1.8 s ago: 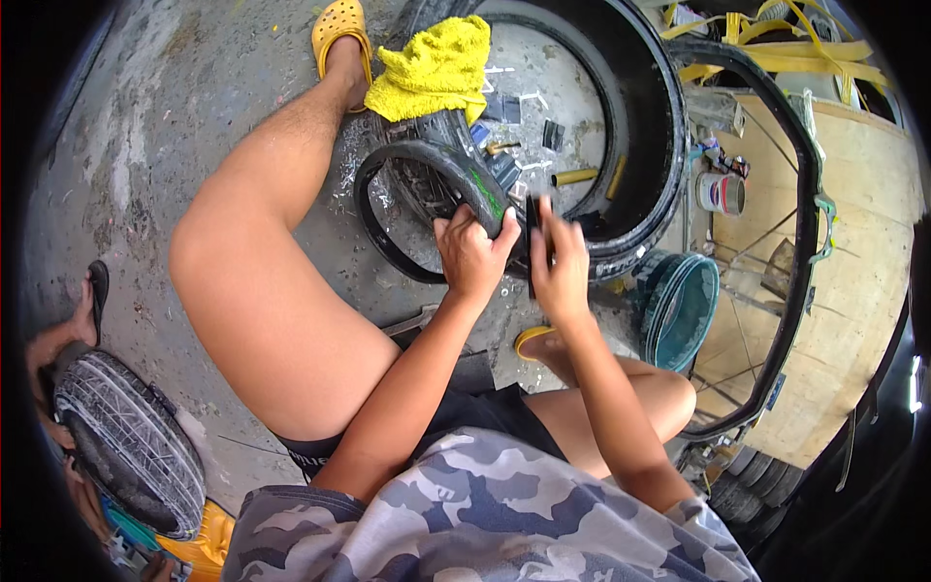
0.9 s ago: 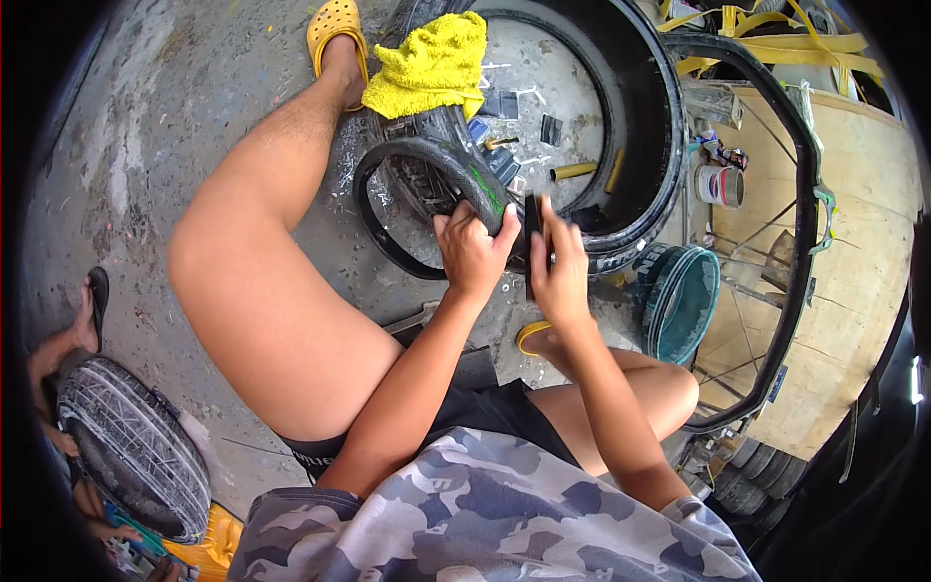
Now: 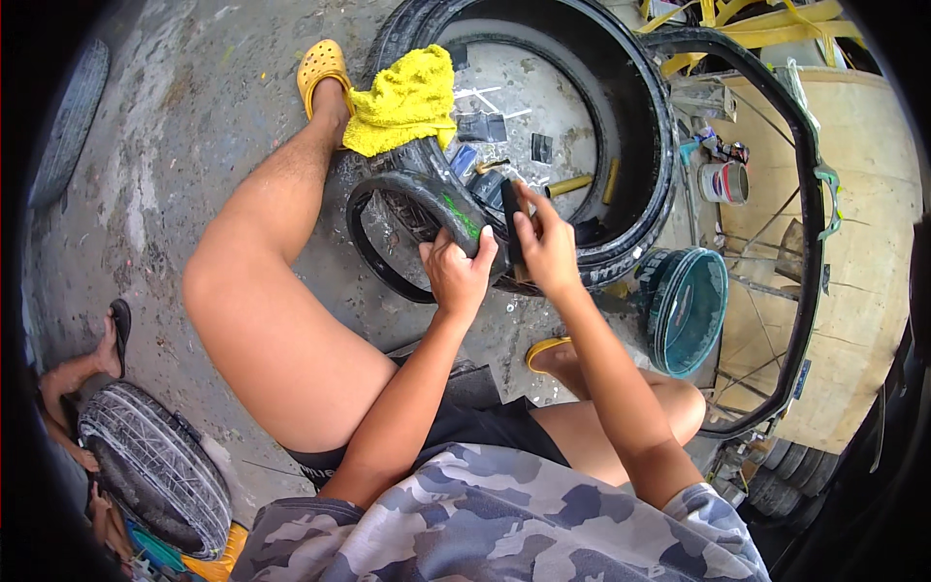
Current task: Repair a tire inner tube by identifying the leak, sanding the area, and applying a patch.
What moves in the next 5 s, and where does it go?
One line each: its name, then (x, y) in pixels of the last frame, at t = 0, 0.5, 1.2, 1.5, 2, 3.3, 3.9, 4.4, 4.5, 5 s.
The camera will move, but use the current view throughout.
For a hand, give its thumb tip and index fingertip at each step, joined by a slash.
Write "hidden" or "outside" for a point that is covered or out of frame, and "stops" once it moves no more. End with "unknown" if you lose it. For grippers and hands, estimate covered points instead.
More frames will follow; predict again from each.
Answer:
black ring-shaped part with green marking: (436, 208) (436, 210) (429, 212) (430, 217) (426, 226) (436, 237) (435, 220) (443, 212) stops
wooden sanding block wrapped in black sandpaper: (514, 218) (717, 286) (704, 305) (541, 258) (509, 302) (510, 316) (526, 255) (520, 263) (509, 222) (511, 232)
left hand: (491, 231)/(480, 233) (502, 236)/(445, 212) (480, 234)/(446, 216) (484, 237)/(460, 228) (449, 243)/(445, 232) (460, 242)/(454, 247) (438, 233)/(425, 213) (463, 230)/(470, 233) stops
right hand: (523, 218)/(530, 186) (716, 281)/(717, 278) (703, 305)/(699, 291) (568, 277)/(563, 263) (526, 321)/(512, 249) (533, 340)/(509, 273) (526, 255)/(539, 222) (525, 254)/(531, 220) (511, 220)/(517, 186) (515, 238)/(521, 204)

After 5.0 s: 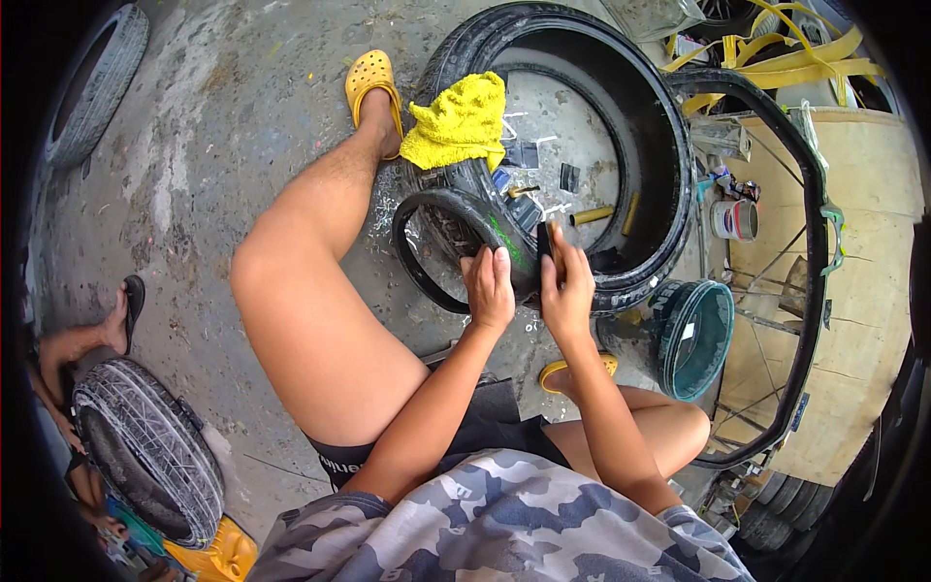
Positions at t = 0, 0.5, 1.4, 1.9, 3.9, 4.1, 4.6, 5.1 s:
black ring-shaped part with green marking: (482, 227) (477, 224) (487, 229) (493, 243) (631, 270) (592, 271) (594, 258) (581, 252)
wooden sanding block wrapped in black sandpaper: (547, 255) (554, 239) (554, 235) (553, 238) (629, 303) (630, 316) (616, 288) (585, 295)
left hand: (502, 249)/(505, 253) (508, 240)/(499, 231) (472, 227)/(489, 223) (460, 204)/(444, 189) (663, 255)/(669, 239) (642, 270)/(644, 255) (586, 286)/(595, 246) (556, 279)/(584, 244)
right hand: (550, 260)/(558, 229) (553, 245)/(563, 219) (553, 240)/(567, 215) (553, 240)/(568, 218) (640, 295)/(650, 282) (640, 311)/(652, 300) (610, 290)/(632, 278) (582, 298)/(611, 282)

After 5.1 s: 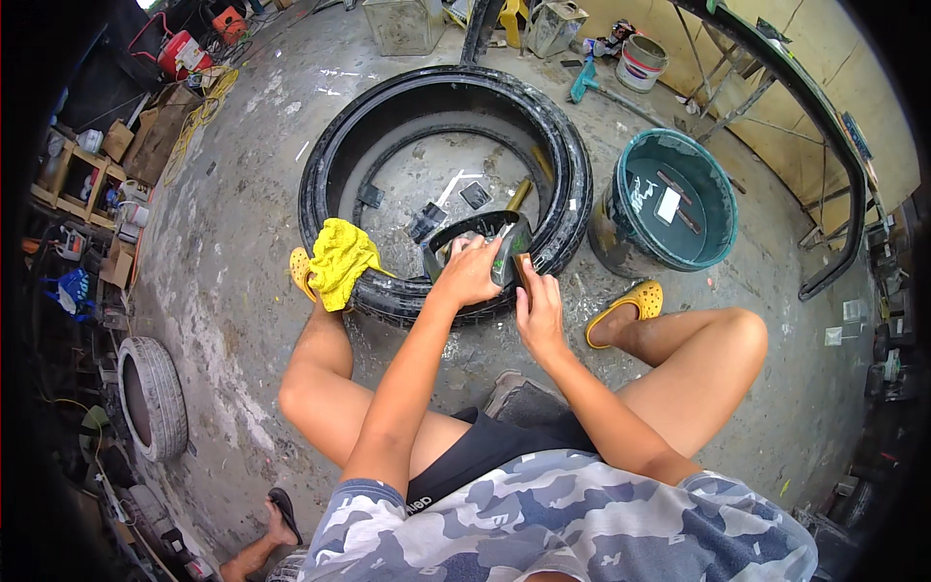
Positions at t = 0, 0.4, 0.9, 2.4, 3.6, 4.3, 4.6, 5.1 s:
black ring-shaped part with green marking: (502, 247) (503, 249) (499, 250) (510, 247) (508, 249) (512, 247) (496, 239) (448, 323)
wooden sanding block wrapped in black sandpaper: (522, 276) (527, 255) (518, 258) (532, 235) (531, 241) (544, 228) (561, 246) (502, 259)
left hand: (503, 283)/(500, 240) (514, 278)/(505, 242) (512, 273)/(506, 247) (517, 271)/(509, 243) (518, 271)/(513, 242) (516, 278)/(511, 240) (498, 289)/(484, 233) (499, 382)/(442, 345)
right hand: (526, 280)/(530, 248) (531, 266)/(529, 232) (531, 271)/(528, 239) (534, 255)/(533, 224) (538, 254)/(535, 221) (549, 236)/(551, 212) (556, 234)/(562, 214) (504, 247)/(501, 217)

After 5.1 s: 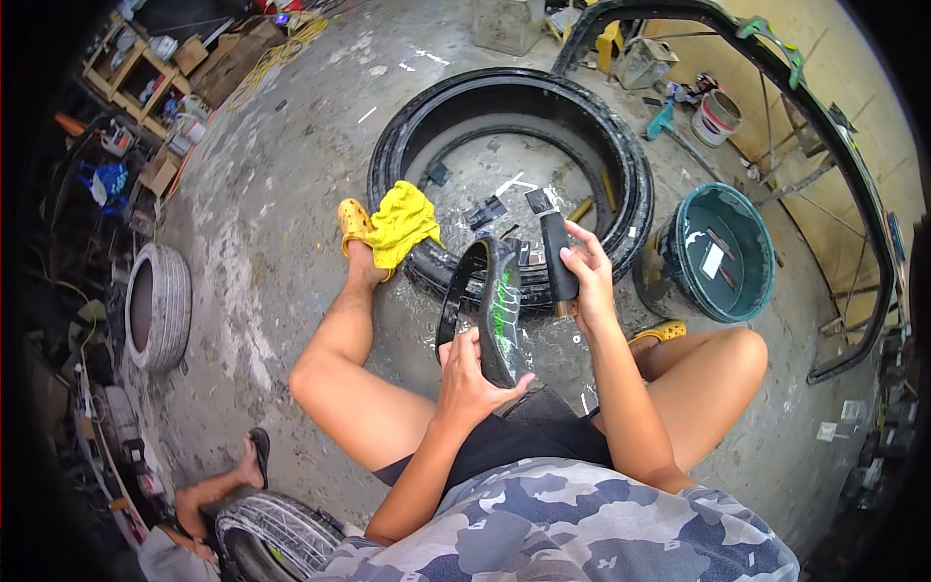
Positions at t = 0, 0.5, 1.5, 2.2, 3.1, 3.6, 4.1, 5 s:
black ring-shaped part with green marking: (495, 308) (513, 325) (485, 288) (469, 303) (463, 296) (460, 298) (463, 296) (476, 300)
wooden sanding block wrapped in black sandpaper: (559, 262) (540, 306) (544, 287) (528, 312) (520, 273) (536, 335) (514, 269) (584, 291)
left hand: (527, 376)/(485, 327) (526, 354)/(510, 357) (514, 297)/(516, 296) (426, 297)/(469, 284) (435, 289)/(479, 276) (435, 290)/(477, 277) (437, 289)/(479, 276) (431, 279)/(472, 271)
right hand: (564, 252)/(566, 224) (541, 306)/(539, 269) (547, 286)/(553, 261) (529, 311)/(535, 282) (528, 287)/(528, 260) (533, 318)/(533, 294) (522, 279)/(522, 256) (583, 274)/(589, 255)

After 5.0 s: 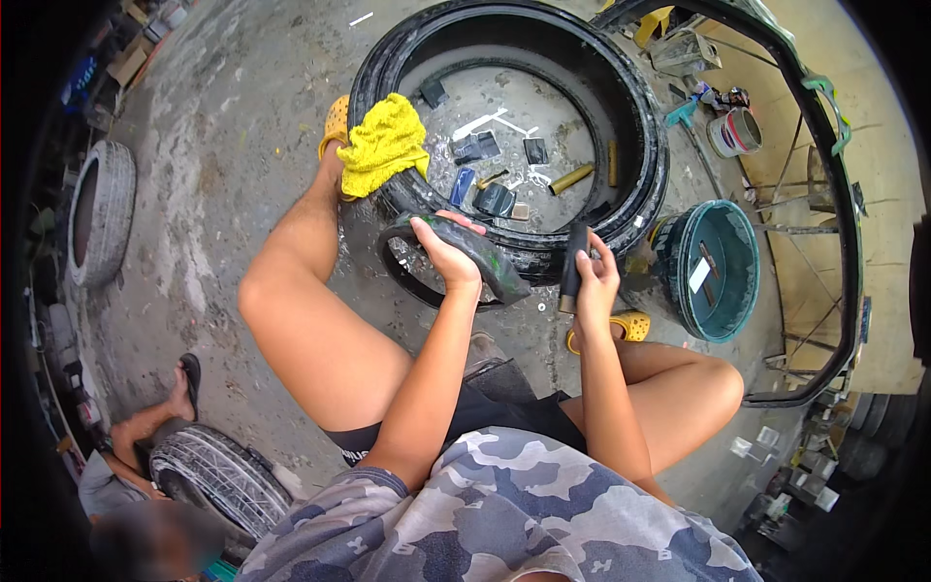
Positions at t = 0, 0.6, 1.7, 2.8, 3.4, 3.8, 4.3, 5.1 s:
black ring-shaped part with green marking: (458, 252) (539, 267) (540, 234) (558, 247) (555, 252) (551, 242) (579, 257) (525, 216)
wooden sanding block wrapped in black sandpaper: (575, 268) (601, 275) (584, 276) (582, 273) (577, 271) stops
left hand: (410, 217)/(459, 217) (589, 196)/(577, 241) (604, 212)/(615, 198) (600, 228)/(603, 228) (592, 237)/(597, 236) (618, 211)/(627, 209) (590, 223)/(605, 237) (558, 164)/(570, 155)
right hand: (579, 250)/(589, 230) (614, 265)/(622, 253) (603, 275)/(604, 268) (602, 273)/(601, 264) (596, 271)/(597, 263) (597, 270)/(596, 263) (596, 269)/(596, 262) (595, 259)/(602, 251)

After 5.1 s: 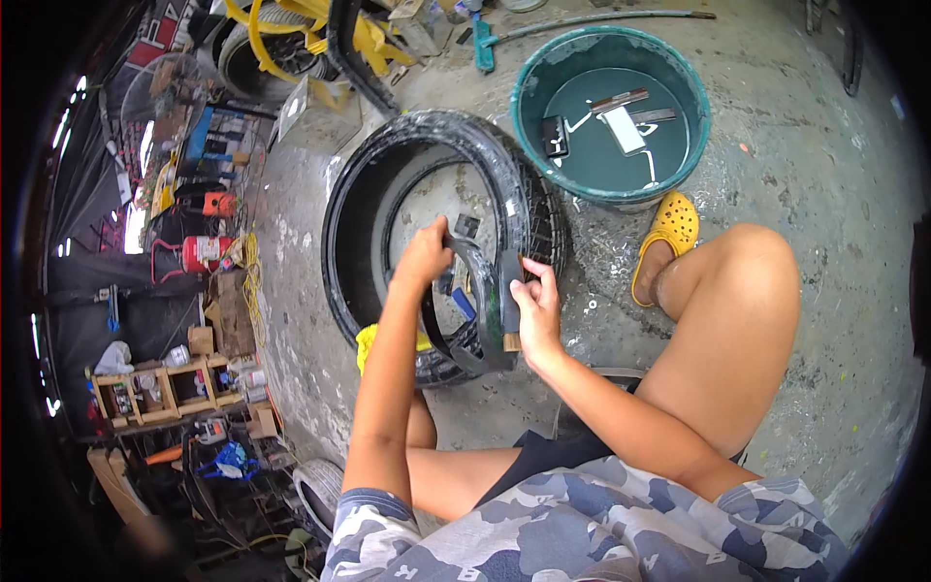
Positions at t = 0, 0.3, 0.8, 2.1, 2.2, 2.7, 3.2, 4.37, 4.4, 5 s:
black ring-shaped part with green marking: (477, 298) (442, 324) (484, 342) (505, 351) (502, 354) (507, 350) (519, 346) (514, 354) (516, 354) (517, 341)
wooden sanding block wrapped in black sandpaper: (511, 301) (493, 307) (500, 297) (516, 341) (480, 336) (491, 318) (518, 305) (475, 343) (486, 339) (477, 341)
left hand: (447, 250)/(445, 234) (407, 336)/(404, 313) (453, 355)/(446, 356) (496, 359)/(480, 368) (496, 359)/(480, 368) (500, 357)/(484, 363) (514, 353)/(499, 362) (517, 355)/(501, 362) (517, 355)/(500, 363) (522, 343)/(503, 345)
right hand: (513, 283)/(520, 262) (487, 294)/(491, 267) (485, 290)/(479, 262) (524, 344)/(490, 328) (496, 339)/(461, 325) (495, 314)/(472, 295) (526, 309)/(501, 289) (502, 339)/(465, 335) (511, 338)/(473, 333) (499, 339)/(458, 338)

